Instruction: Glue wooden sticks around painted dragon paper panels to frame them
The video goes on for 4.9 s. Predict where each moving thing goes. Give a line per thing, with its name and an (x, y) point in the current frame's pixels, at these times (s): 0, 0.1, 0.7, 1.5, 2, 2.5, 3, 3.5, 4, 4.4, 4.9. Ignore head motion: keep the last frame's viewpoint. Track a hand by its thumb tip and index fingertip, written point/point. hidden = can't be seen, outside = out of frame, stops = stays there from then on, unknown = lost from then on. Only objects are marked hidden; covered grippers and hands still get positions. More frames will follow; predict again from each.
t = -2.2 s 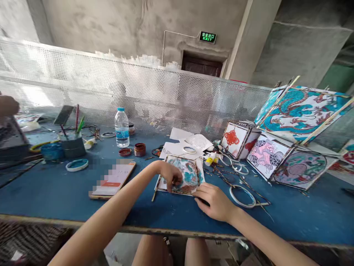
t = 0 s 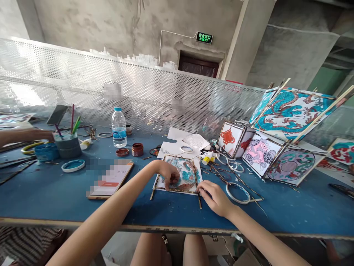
left hand: (170, 194)/(171, 183) (169, 194)/(171, 183) (167, 193)/(171, 183) (165, 194)/(171, 183) (164, 193)/(168, 182) (162, 193)/(167, 181) (158, 191)/(165, 181) (156, 190)/(162, 180) (158, 189)/(163, 179) (159, 188)/(162, 177) (162, 191)/(164, 179)

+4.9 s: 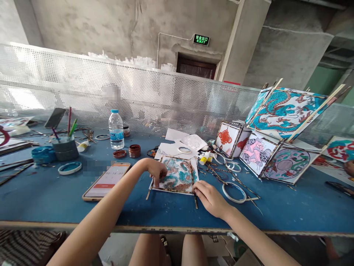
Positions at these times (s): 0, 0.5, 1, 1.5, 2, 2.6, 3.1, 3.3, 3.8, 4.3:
left hand: (157, 192)/(160, 180) (157, 193)/(160, 182) (160, 193)/(163, 182) (161, 194)/(162, 183) (161, 192)/(164, 182) (165, 194)/(165, 186) (168, 194)/(167, 185) (168, 193)/(168, 185) (168, 194)/(168, 186) (172, 172)/(171, 175)
right hand: (196, 189)/(195, 195) (197, 190)/(194, 195) (196, 189)/(195, 195) (190, 189)/(188, 193) (176, 185)/(175, 190) (176, 186)/(176, 191) (178, 184)/(177, 189) (178, 185)/(178, 190) (180, 183)/(181, 189) (193, 165)/(191, 161)

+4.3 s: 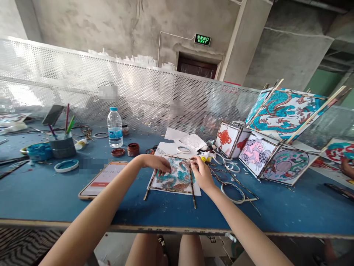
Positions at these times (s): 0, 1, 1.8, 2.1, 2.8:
stick-framed dragon paper panel: (174, 175) (173, 173) (175, 165) (182, 178) (180, 184)
left hand: (170, 172)/(169, 174) (168, 151)/(166, 150) unknown
right hand: (192, 164)/(190, 161) (193, 167)/(196, 159) (197, 162)/(200, 155) (199, 157)/(199, 156) (200, 155)/(198, 157)

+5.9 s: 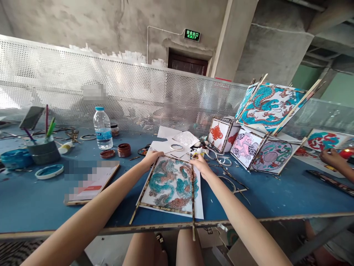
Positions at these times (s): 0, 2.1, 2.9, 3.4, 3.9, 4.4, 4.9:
stick-framed dragon paper panel: (171, 185) (168, 184) (169, 184) (168, 185) (168, 182) (168, 172) (177, 162)
left hand: (164, 154)/(163, 157) (166, 153)/(165, 155) (168, 153)/(167, 155) (169, 153)/(167, 155) (167, 151)/(166, 153) (160, 148)/(161, 149) (164, 157)/(162, 156)
right hand: (190, 161)/(193, 157) (187, 160)/(192, 156) (187, 159)/(191, 154) (186, 159)/(190, 154) (189, 158)/(192, 154) (191, 154)/(192, 154) (197, 153)/(198, 149)

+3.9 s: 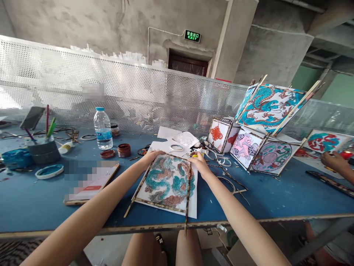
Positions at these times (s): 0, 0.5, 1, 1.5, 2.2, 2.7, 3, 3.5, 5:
stick-framed dragon paper panel: (168, 183) (167, 172) (177, 163) (175, 149) (152, 150) (150, 146) stops
left hand: (166, 152)/(165, 153) (160, 148)/(160, 149) (163, 158)/(162, 156) (161, 150)/(159, 146) (159, 151)/(161, 153) (159, 151)/(161, 152) (157, 157)/(160, 155) (156, 160)/(160, 159) (157, 161)/(161, 162)
right hand: (189, 159)/(192, 154) (191, 154)/(192, 154) (196, 154)/(198, 150) (201, 147)/(202, 147) (199, 150)/(201, 149) (197, 149)/(199, 151) (193, 152)/(195, 153) (188, 157)/(190, 158) (188, 162)/(187, 159)

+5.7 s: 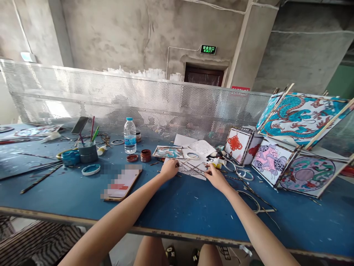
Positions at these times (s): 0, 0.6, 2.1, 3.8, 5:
stick-framed dragon paper panel: (169, 152) (169, 152) (169, 152) hidden (164, 146)
thin dark wooden stick: (194, 168) (194, 168) (198, 161) stops
left hand: (175, 167)/(179, 167) (171, 165)/(171, 159) (177, 165)/(174, 163) unknown
right hand: (205, 173)/(204, 168) (201, 176)/(198, 170) (205, 175)/(204, 166) (209, 167)/(209, 161) (210, 168)/(209, 161)

